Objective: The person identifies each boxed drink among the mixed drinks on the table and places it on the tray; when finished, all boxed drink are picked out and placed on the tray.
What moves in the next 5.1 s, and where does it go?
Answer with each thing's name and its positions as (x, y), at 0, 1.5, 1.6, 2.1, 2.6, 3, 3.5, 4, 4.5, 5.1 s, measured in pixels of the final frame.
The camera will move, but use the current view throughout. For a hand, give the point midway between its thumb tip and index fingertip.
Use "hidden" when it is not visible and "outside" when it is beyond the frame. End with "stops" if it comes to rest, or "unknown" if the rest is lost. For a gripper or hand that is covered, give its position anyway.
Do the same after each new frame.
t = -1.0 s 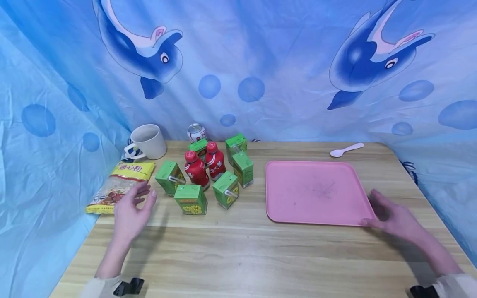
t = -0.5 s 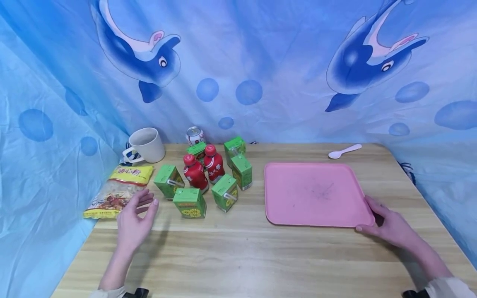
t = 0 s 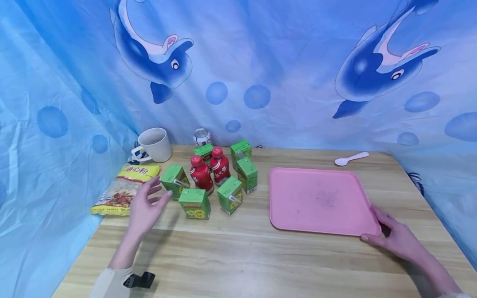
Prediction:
green juice carton: (175, 180) (175, 180) (175, 180) (174, 180) (173, 178) (166, 175) (162, 165) (161, 150) (176, 139) (199, 133)
left hand: (158, 186) (166, 179) (165, 179) (165, 179) (162, 177) (154, 171) (148, 160) (146, 142) (162, 130) (185, 123)

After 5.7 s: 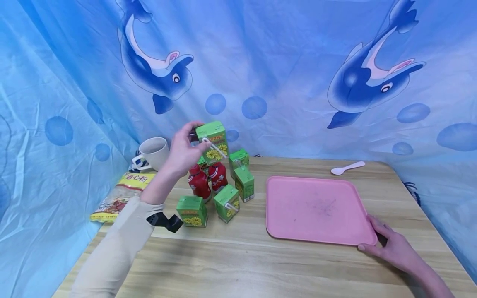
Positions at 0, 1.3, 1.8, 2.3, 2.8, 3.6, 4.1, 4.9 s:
green juice carton: (213, 142) (259, 155) (271, 160) (281, 164) (288, 168) (290, 172) (292, 175) (291, 176)
left hand: (202, 134) (251, 146) (265, 151) (275, 156) (282, 160) (285, 166) stops

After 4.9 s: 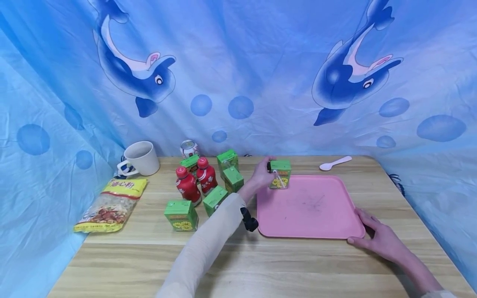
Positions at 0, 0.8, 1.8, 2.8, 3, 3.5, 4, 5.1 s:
green juice carton: (182, 215) (182, 215) (182, 215) (182, 215) (182, 215) (177, 218) (177, 218) (171, 211)
left hand: (274, 167) (278, 163) (191, 181) (164, 208) (165, 210) (167, 212) (167, 212) (158, 202)

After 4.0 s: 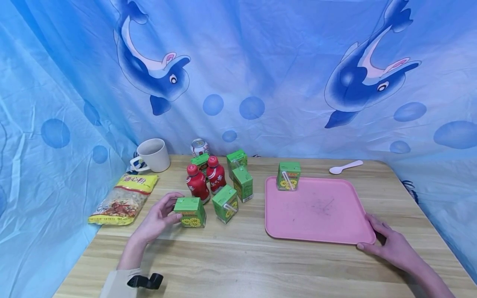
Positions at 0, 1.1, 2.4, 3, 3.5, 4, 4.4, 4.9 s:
green juice carton: (191, 212) (186, 202) (210, 179) (239, 174) (258, 171) (280, 170) (298, 170) (315, 171)
left hand: (177, 208) (169, 197) (193, 173) (224, 167) (245, 163) (267, 162) (288, 162) (306, 164)

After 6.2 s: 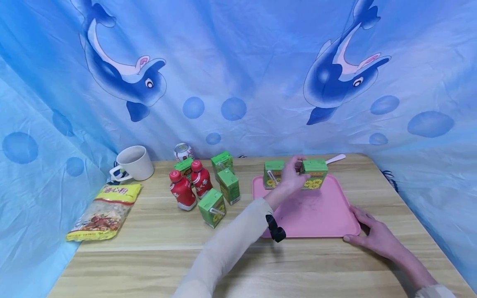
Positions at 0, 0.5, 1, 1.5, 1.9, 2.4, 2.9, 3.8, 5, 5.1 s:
left hand: (307, 168) (309, 170) (309, 168) (308, 167) (307, 166) (305, 166) (306, 173) (211, 185) (201, 208) (202, 208)

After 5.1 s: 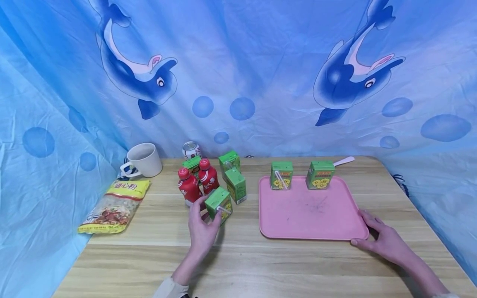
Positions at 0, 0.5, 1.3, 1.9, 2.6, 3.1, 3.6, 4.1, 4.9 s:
green juice carton: (219, 204) (219, 204) (220, 202) (226, 202) (247, 202) (264, 198) (273, 194) (279, 191) (284, 189)
left hand: (209, 206) (210, 206) (208, 205) (214, 204) (235, 200) (252, 195) (261, 191) (268, 187) (273, 184)

